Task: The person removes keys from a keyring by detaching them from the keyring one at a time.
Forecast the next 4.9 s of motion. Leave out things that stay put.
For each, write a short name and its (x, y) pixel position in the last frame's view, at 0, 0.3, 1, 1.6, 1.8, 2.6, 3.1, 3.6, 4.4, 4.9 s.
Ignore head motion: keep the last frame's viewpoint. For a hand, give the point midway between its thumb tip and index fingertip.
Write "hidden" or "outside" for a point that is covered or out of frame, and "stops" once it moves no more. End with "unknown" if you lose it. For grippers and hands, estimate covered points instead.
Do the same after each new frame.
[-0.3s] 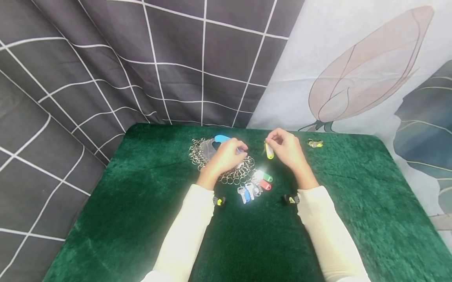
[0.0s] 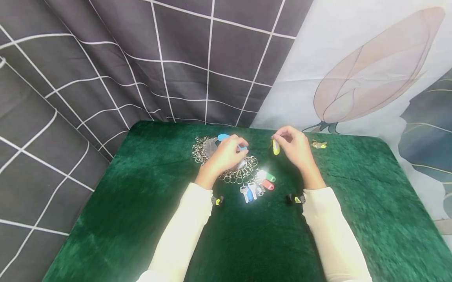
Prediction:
key with yellow tag: (275, 146) (280, 142) (310, 145) (329, 149) (339, 150) hidden hidden hidden (322, 152) (322, 152)
left hand: (250, 149) (244, 150) (227, 158) (223, 162) (223, 165) (225, 173) (227, 171) (226, 169) (237, 163) (248, 167)
right hand: (279, 136) (286, 133) (317, 135) (339, 140) (346, 142) (328, 150) (319, 151) (314, 148) (270, 163) (264, 172)

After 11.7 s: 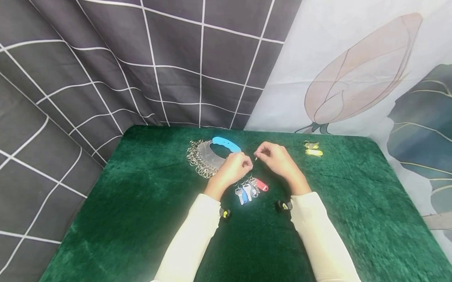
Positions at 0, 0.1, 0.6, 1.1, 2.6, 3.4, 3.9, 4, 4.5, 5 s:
key with green tag: (256, 159) (255, 158) (263, 156) (268, 154) (334, 158) hidden hidden hidden (316, 160) (316, 160)
left hand: (255, 168) (255, 169) (256, 171) (254, 169) (220, 172) (219, 171) (223, 175) (225, 175) (232, 169) (239, 168)
right hand: (261, 154) (261, 153) (269, 149) (277, 146) (344, 151) (318, 154) (309, 155) (307, 154) (278, 164) (259, 176)

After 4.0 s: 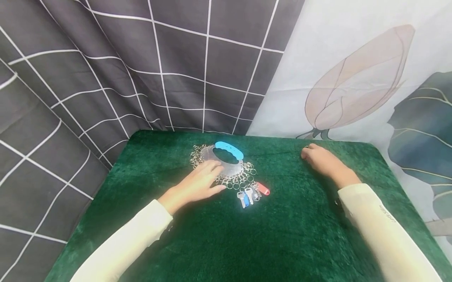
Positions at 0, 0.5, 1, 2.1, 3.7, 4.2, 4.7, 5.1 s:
key with red tag: (263, 189) (263, 189) (263, 189) (264, 191) (256, 179) stops
left hand: (227, 177) (234, 172) (241, 171) (251, 176) (251, 174) stops
right hand: (308, 159) (279, 167) (261, 179) (258, 183) (257, 168) stops

